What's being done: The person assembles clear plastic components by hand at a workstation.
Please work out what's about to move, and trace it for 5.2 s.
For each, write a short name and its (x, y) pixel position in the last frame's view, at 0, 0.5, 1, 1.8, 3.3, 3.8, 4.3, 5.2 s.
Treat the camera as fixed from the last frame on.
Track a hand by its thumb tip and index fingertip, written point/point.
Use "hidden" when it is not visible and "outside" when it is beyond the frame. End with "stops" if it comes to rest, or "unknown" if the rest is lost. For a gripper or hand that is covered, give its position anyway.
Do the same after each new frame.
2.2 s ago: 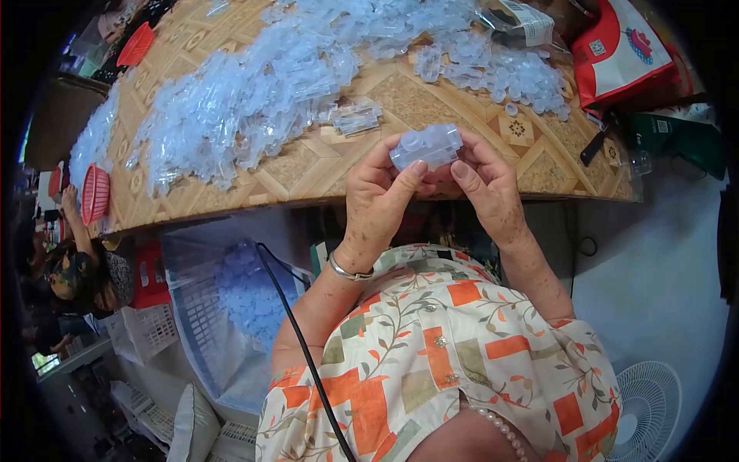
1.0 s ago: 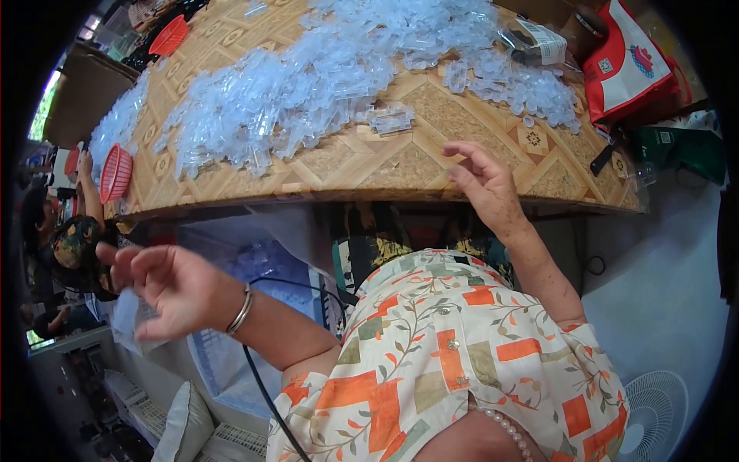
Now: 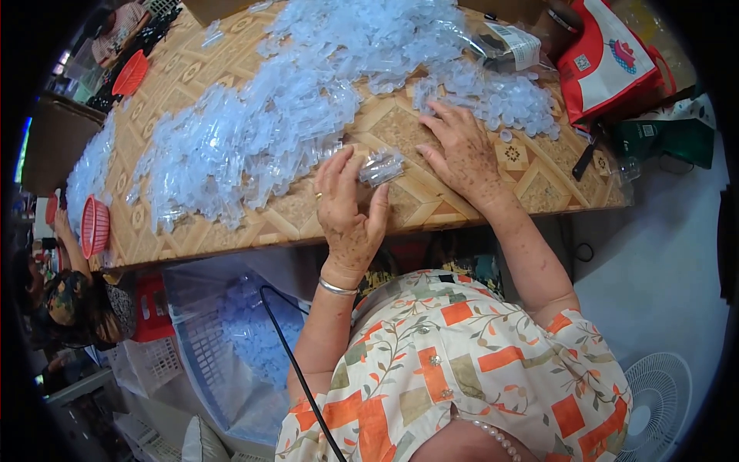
clear plastic half shell: (426, 95) (434, 135) (434, 137) (413, 159) (403, 149) (447, 112) (438, 110) (438, 110)
clear plastic half shell with hole: hidden hidden hidden hidden hidden hidden (328, 120) (426, 152)
left hand: (379, 186)/(368, 157) (377, 184)/(360, 154) (376, 182)/(364, 152) (379, 182)/(363, 156) outside (378, 188)/(357, 152) (384, 187)/(367, 155) (379, 184)/(363, 152)
right hand: (424, 147)/(425, 118) (440, 168)/(454, 135) (450, 159)/(450, 144) (434, 191)/(428, 180) (398, 172)/(407, 125) (462, 114)/(467, 89) (338, 126)/(332, 108) (438, 168)/(432, 135)

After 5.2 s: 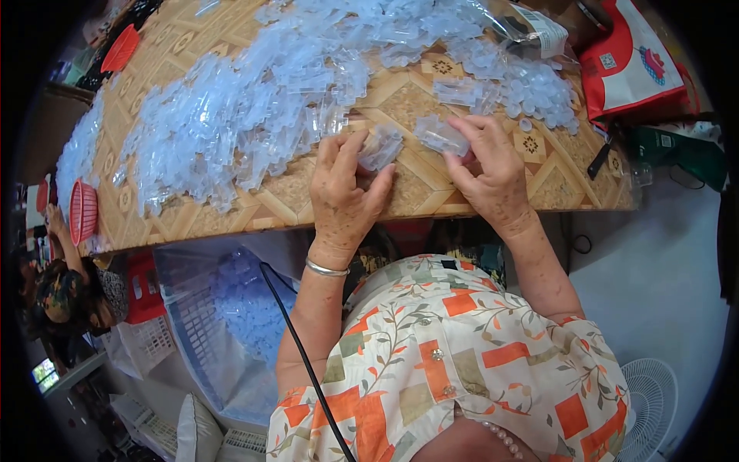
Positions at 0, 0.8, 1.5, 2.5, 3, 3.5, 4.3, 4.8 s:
clear plastic half shell: (380, 148) (385, 156) (430, 168) (447, 178) (450, 182) (452, 183) (455, 191) (459, 195)
clear plastic half shell with hole: (441, 136) (407, 161) (444, 170) (457, 179) (458, 183) (460, 184) (462, 192) (465, 197)
left hand: (386, 167)/(371, 131) (397, 171)/(377, 136) (428, 186)/(417, 133) (442, 196)/(440, 135) (444, 203)/(444, 143) (443, 198)/(446, 145) (453, 210)/(450, 153) (461, 221)/(462, 172)
right hand: (452, 154)/(450, 119) (409, 191)/(409, 138) (445, 205)/(454, 137) (447, 215)/(467, 143) (446, 217)/(470, 146) (444, 220)/(472, 146) (440, 221)/(486, 163) (490, 209)/(472, 162)

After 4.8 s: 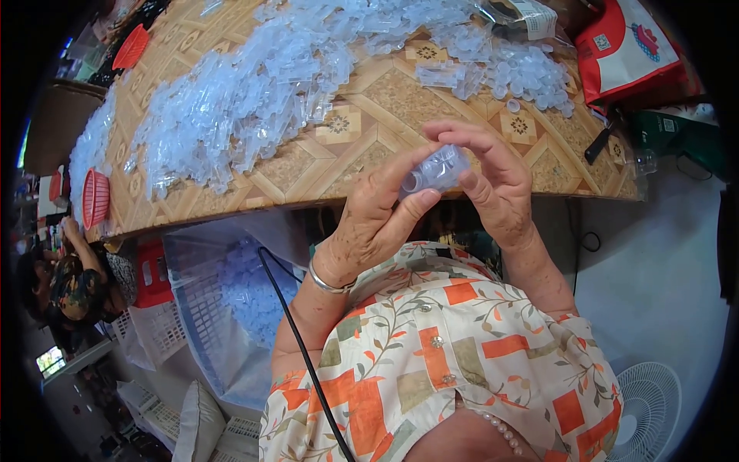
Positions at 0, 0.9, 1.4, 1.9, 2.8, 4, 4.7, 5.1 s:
clear plastic half shell: (435, 172) (452, 169) (445, 176) (422, 177) (413, 156) (431, 176) (424, 157) (439, 164)
clear plastic half shell with hole: (435, 170) (452, 165) (445, 172) (421, 175) (412, 153) (431, 174) (423, 155) (439, 162)
small round plastic cap: (513, 105) (513, 105) (513, 105) (513, 105) (499, 126) hidden (413, 156) (412, 158)
left hand: (435, 196)/(434, 146) (440, 201)/(431, 150) (433, 196)/(418, 158) (423, 190)/(413, 160) (417, 168)/(413, 146) (434, 187)/(425, 161) (428, 179)/(420, 148) (439, 184)/(427, 137)
right hand: (458, 180)/(442, 135) (487, 177)/(460, 132) (468, 183)/(444, 144) (447, 182)/(442, 142) (497, 130)/(497, 117) (437, 179)/(434, 158) (449, 164)/(459, 107) (442, 171)/(434, 129)

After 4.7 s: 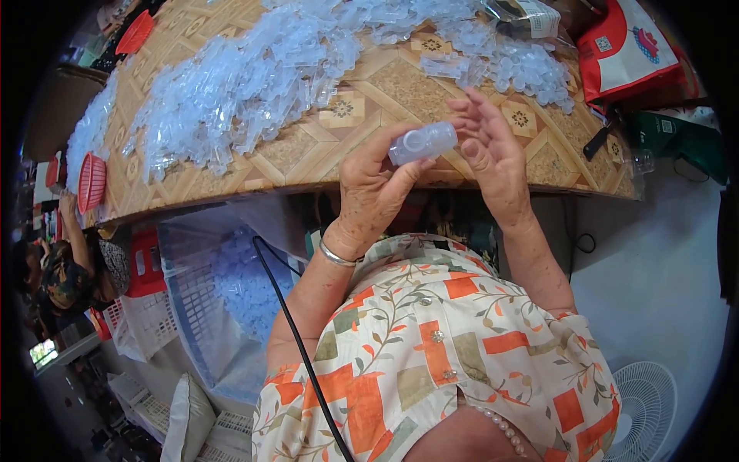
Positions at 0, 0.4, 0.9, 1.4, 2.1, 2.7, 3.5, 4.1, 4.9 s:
clear plastic half shell: (424, 143) (439, 148) (453, 157) (433, 145) (454, 179) (462, 163) (442, 166) (461, 153) (209, 146)
clear plastic half shell with hole: (423, 141) (439, 146) (453, 154) (433, 143) (454, 175) (462, 161) (442, 164) (461, 148) (209, 143)
small round plastic cap: (413, 141) (413, 142) (413, 143) (412, 144) (430, 178) (451, 165) (451, 150) (451, 140) hidden
left hand: (427, 165)/(420, 134) (440, 167)/(427, 122) (454, 179)/(452, 130) (424, 161)/(433, 122) (456, 208)/(446, 161) (448, 201)/(433, 140) (446, 182)/(442, 149) (448, 176)/(434, 126) (199, 186)/(204, 143)
right hand: (450, 148)/(459, 95) (442, 155)/(434, 116) (453, 171)/(456, 133) (454, 165)/(441, 119) (480, 198)/(461, 145) (502, 179)/(457, 131) (451, 203)/(444, 134) (496, 161)/(465, 116) (448, 145)/(440, 102)

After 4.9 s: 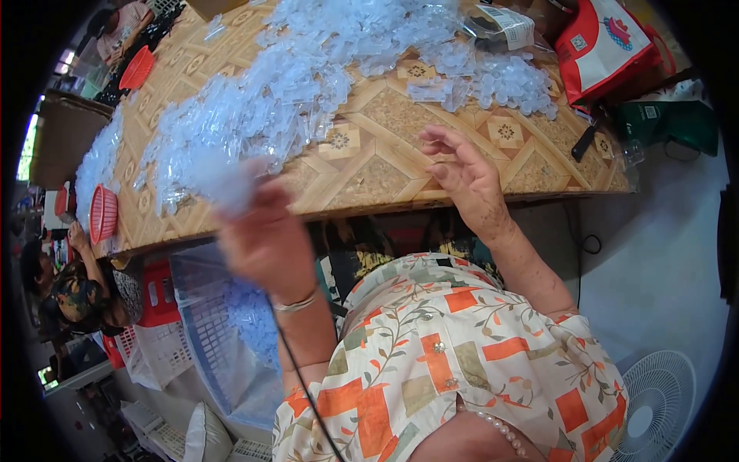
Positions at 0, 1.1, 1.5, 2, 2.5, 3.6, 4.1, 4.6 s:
clear plastic half shell: (427, 90) (420, 157) (399, 151) (393, 146) (389, 142) (381, 146) (383, 147) (416, 156)
clear plastic half shell: (457, 94) (457, 94) (457, 94) (420, 118) (413, 112) stops
clear plastic half shell with hole: hidden hidden hidden hidden hidden (445, 135) (452, 153) (427, 154)
left hand: (215, 219)/(217, 179) (386, 156)/(402, 142) (378, 160)/(390, 144) (375, 159)/(387, 138) (363, 152)/(388, 134) (363, 154)/(382, 135) (353, 148)/(381, 129) (393, 161)/(407, 128)
right hand: (439, 168)/(430, 128) (439, 170)/(429, 131) (439, 153)/(442, 115) (440, 146)/(435, 124) (420, 105)/(404, 88) (456, 114)/(447, 126) (440, 172)/(458, 124) (420, 193)/(430, 115)

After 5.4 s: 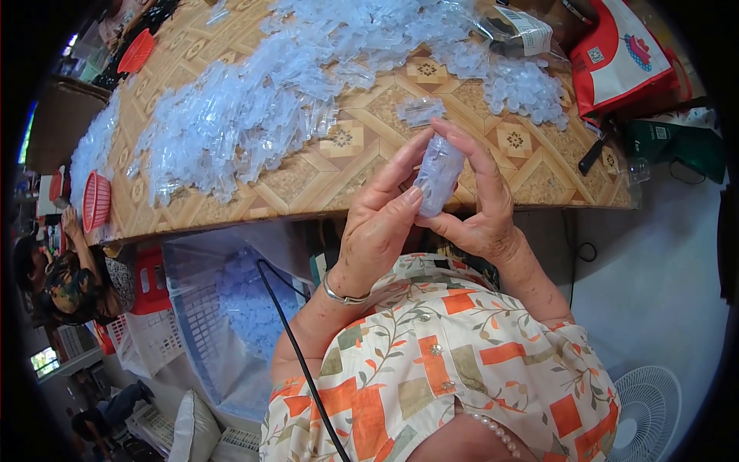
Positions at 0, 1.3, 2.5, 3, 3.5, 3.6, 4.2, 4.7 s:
clear plastic half shell: (435, 176) (444, 182) (445, 188) (451, 190) (441, 186) (437, 182) (429, 182) (405, 151)
clear plastic half shell with hole: (440, 174) (447, 179) (445, 186) (450, 187) (441, 182) (437, 179) (429, 180) (405, 148)
left hand: (417, 189)/(423, 130) (428, 202)/(435, 142) (432, 214)/(435, 165) (441, 223)/(437, 168) (436, 207)/(429, 173) (430, 201)/(422, 173) (428, 197)/(422, 175) (407, 162)/(404, 145)
right hand: (417, 216)/(448, 131) (419, 228)/(457, 137) (473, 192)/(448, 145) (478, 196)/(445, 159) (464, 198)/(435, 158) (458, 188)/(432, 158) (432, 190)/(428, 165) (494, 119)/(495, 94)

